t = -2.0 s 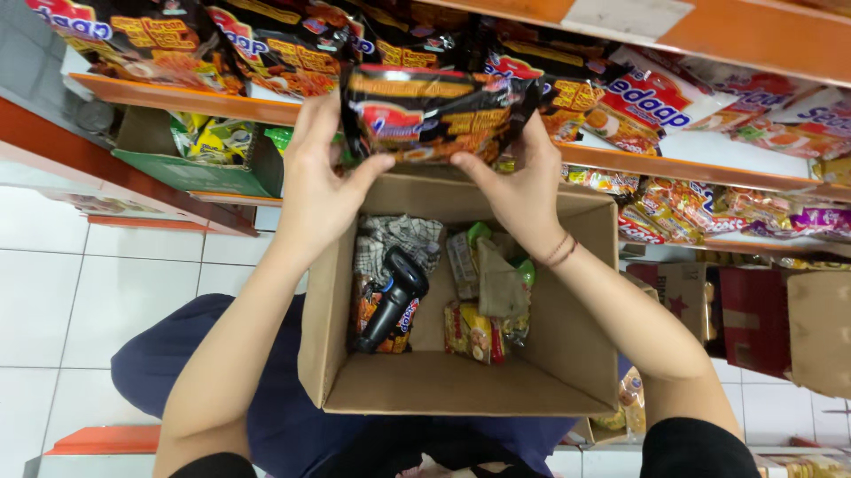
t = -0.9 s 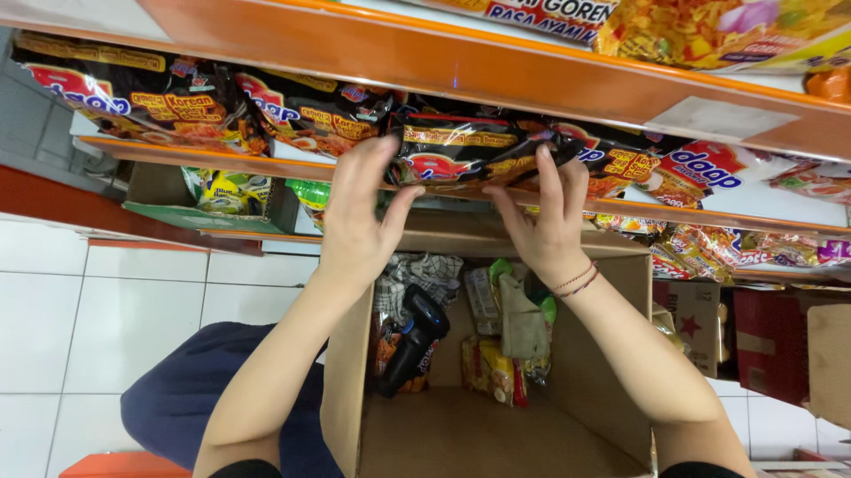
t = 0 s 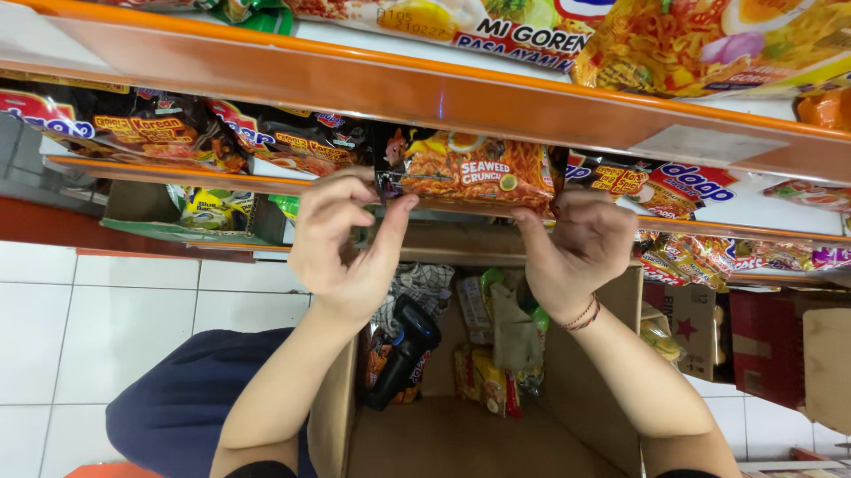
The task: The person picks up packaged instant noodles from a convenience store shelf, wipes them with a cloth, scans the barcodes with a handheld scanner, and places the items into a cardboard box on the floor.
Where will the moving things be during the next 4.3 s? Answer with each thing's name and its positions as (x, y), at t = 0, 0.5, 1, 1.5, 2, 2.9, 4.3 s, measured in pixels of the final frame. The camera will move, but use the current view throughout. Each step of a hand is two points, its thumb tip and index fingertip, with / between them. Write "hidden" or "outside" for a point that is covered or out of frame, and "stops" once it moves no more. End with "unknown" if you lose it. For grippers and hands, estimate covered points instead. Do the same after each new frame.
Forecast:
black Mie Sedaap noodle packet: (468, 166) (468, 163) (465, 151) (455, 145) (446, 156) stops
black Mie Sedaap noodle packet: (392, 369) (392, 369) (392, 369) (392, 369) (392, 369) (392, 369) (506, 323)
left hand: (409, 194)/(367, 215) (408, 186)/(399, 191) (409, 188)/(416, 166) (411, 196)/(400, 161) (456, 282)/(454, 270) (434, 366)/(434, 361) (474, 326)/(477, 296)
right hand: (522, 212)/(568, 212) (515, 219)/(531, 201) (497, 213)/(530, 166) (481, 222)/(506, 173) (493, 266)/(494, 249) (522, 382)/(531, 372) (596, 348)/(572, 309)

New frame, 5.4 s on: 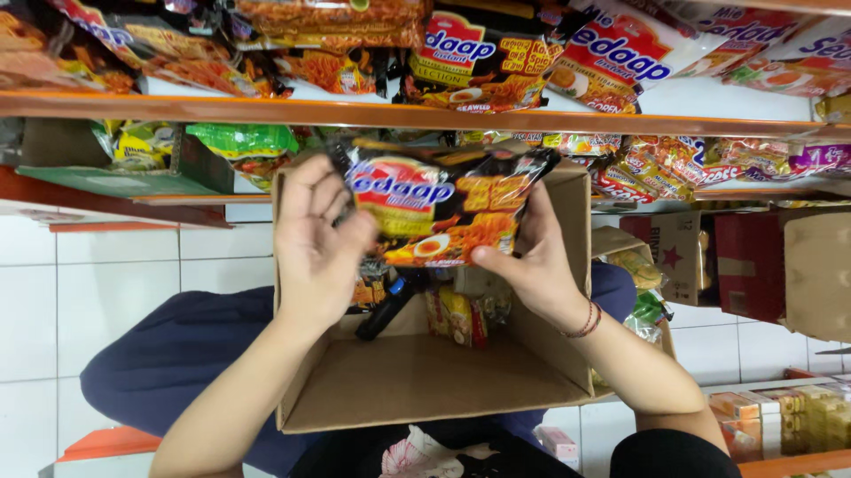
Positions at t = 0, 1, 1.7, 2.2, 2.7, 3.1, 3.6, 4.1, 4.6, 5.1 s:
black Mie Sedaap noodle packet: (439, 206) (558, 58) (541, 51) (525, 34) stops
black Mie Sedaap noodle packet: (371, 287) (371, 287) (371, 287) (371, 287) (371, 287) (371, 287) (371, 298) (371, 308) (431, 318) (551, 268)
left hand: (379, 220)/(338, 160) (487, 87)/(487, 49) (474, 62)/(479, 46) (481, 95)/(483, 81) (448, 216)/(440, 212) (377, 299)/(385, 292) (359, 304)/(384, 290) (373, 292)/(372, 286) (402, 313)/(420, 281) (472, 205)/(483, 234)
right hand: (473, 250)/(500, 172) (590, 108)/(646, 70) (565, 88)/(618, 51) (587, 95)/(649, 65) (531, 202)/(558, 188) (474, 241)/(490, 236) (473, 253)/(488, 250) (471, 251)/(483, 247) (487, 241)/(492, 227) (547, 263)/(569, 216)

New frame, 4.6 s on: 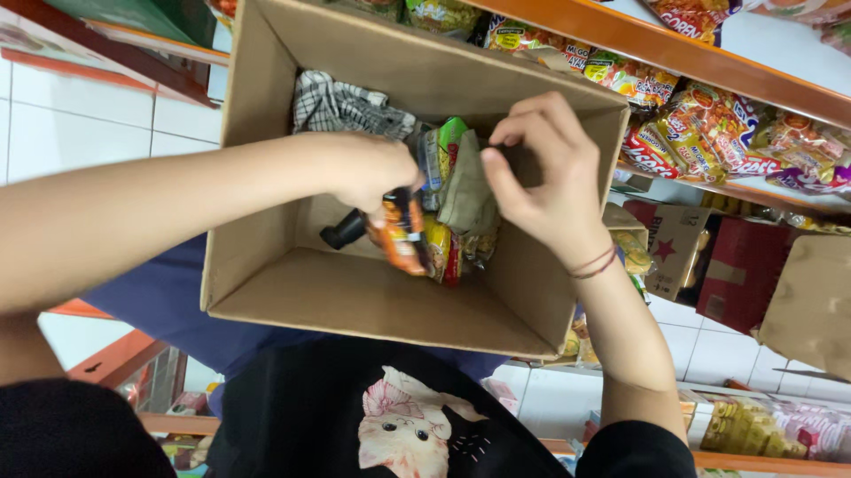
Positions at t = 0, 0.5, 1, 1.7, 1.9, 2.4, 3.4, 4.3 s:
black Mie Sedaap noodle packet: (402, 231) (561, 182) (666, 195) (608, 115) (512, 30) outside (627, 53) (536, 52)
olive green cloth: (465, 189) (471, 195) (476, 201) (493, 160) (489, 119) (508, 75) (353, 78) (430, 185)
left hand: (374, 228)/(401, 199) (484, 95)/(487, 145) (455, 242)/(498, 218) (483, 211)/(549, 116) (471, 236)/(567, 148) (519, 146)/(516, 60) (324, 65)/(338, 6) (418, 194)/(450, 165)
right hand: (490, 155)/(500, 138) (552, 199)/(593, 152) (647, 216)/(689, 183) (590, 152)/(605, 109) (568, 135)/(524, 104) (549, 107)/(528, 50) (782, 99)/(700, 4) (576, 96)/(550, 56)

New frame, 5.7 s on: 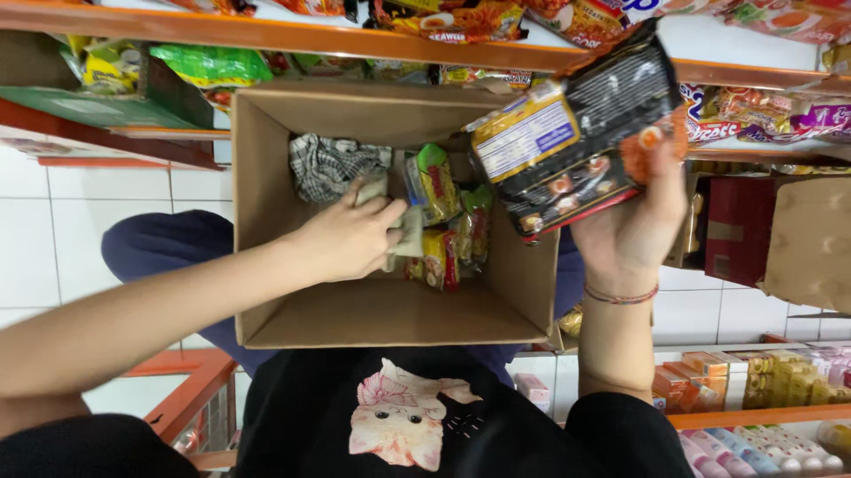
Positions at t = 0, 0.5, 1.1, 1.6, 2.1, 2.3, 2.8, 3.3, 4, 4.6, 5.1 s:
black Mie Sedaap noodle packet: (578, 137) (514, 169) (513, 167) (523, 170) (431, 91) (484, 152) (502, 107) (440, 149) (454, 136) (436, 131) (453, 111)
olive green cloth: (396, 223) (393, 252) stops
black and white checkered cloth: (335, 165) (323, 157) (363, 173) (427, 192) (389, 182) (372, 132) (357, 183) (323, 202) (359, 217) (391, 172) (386, 190)
left hand: (381, 263)/(392, 234) (369, 214)/(395, 172) (360, 167)/(379, 154) (446, 282)/(491, 183) (440, 216)/(472, 197) (410, 161)/(433, 114) (385, 197)/(414, 189) (391, 252)/(370, 154) (384, 258)/(398, 244) (424, 208)/(447, 157) (433, 233)/(460, 212)
right hand: (672, 140)/(632, 100) (553, 164)/(551, 137) (545, 175)/(552, 147) (518, 174)/(493, 147) (511, 161)/(470, 146) (534, 148)/(463, 123) (645, 114)/(571, 49) (509, 172)/(512, 97) (504, 131)/(482, 71) (505, 155)/(438, 173) (541, 125)/(458, 114)

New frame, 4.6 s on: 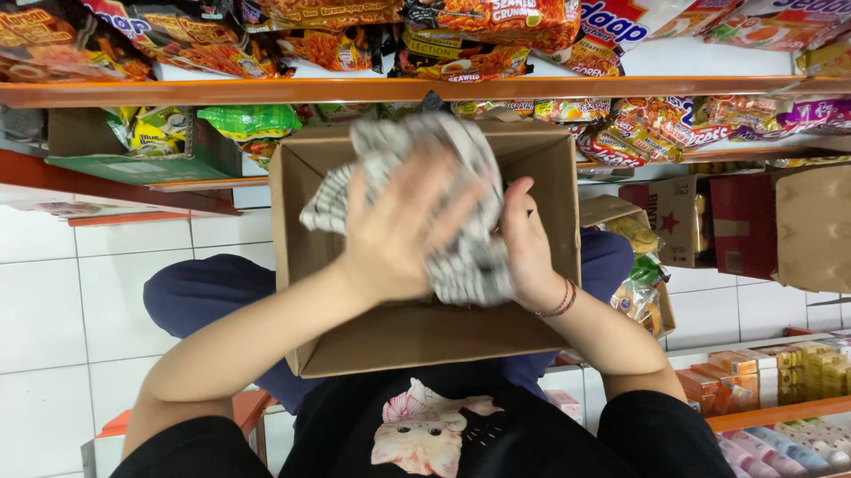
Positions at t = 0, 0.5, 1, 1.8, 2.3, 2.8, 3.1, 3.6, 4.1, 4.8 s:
black Mie Sedaap noodle packet: (459, 166) (476, 149) (543, 178) (488, 222) (546, 194) (568, 181) (588, 160) (575, 164) (585, 162) (660, 137)
black and white checkered cloth: (423, 206) (421, 224) (367, 229) (392, 207) stops
black handheld barcode scanner: (380, 288) (380, 288) (380, 288) (380, 288) (380, 288) (380, 288) (380, 288) (397, 274) (416, 260) (535, 252)
left hand: (463, 235)/(483, 189) (474, 256)/(497, 236) (399, 260)/(398, 249) (437, 203)/(479, 204) (503, 189)/(502, 168) (493, 152)/(506, 162) (410, 257)/(403, 261) (398, 261)/(389, 244) (433, 267)/(414, 247) (550, 336)/(563, 270)
right hand: (524, 182)/(462, 203) (557, 154)/(480, 151) (662, 149)/(582, 123) (553, 266)/(578, 160) (597, 216)/(572, 182) (617, 211)/(600, 182) (607, 210)/(623, 178) (588, 221)/(609, 192) (601, 218)/(624, 183) (674, 190)/(628, 163)

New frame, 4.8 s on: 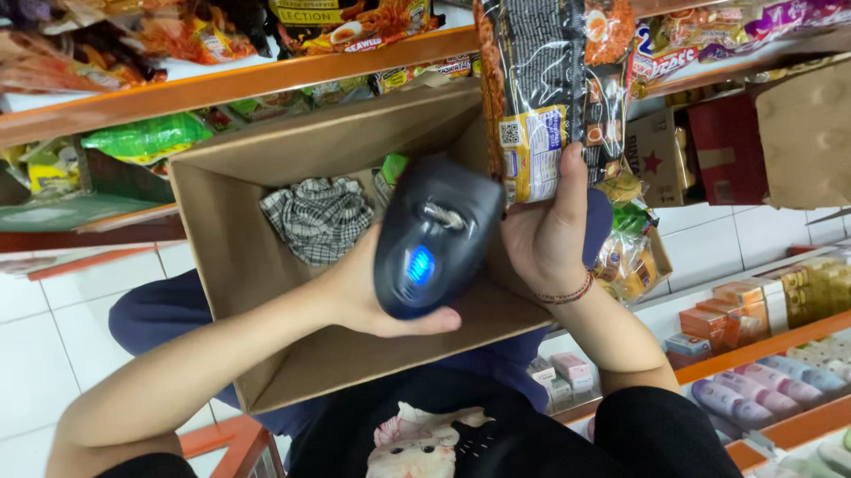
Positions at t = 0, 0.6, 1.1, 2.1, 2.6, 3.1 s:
black Mie Sedaap noodle packet: (556, 86) (546, 89) (510, 96) (518, 105) (508, 105) (493, 105)
black handheld barcode scanner: (432, 239) (431, 226) (407, 234) (415, 229) (415, 245) (422, 254)
left hand: (461, 329)/(466, 254) (438, 306)/(435, 260) (416, 314)/(420, 227) (420, 310)/(446, 213) (422, 328)/(440, 242) (414, 338)/(428, 244)
right hand: (580, 144)/(532, 122) (561, 153)/(540, 120) (514, 175)/(530, 122) (518, 165)/(531, 121) (527, 165)/(534, 124) (495, 179)/(513, 132)

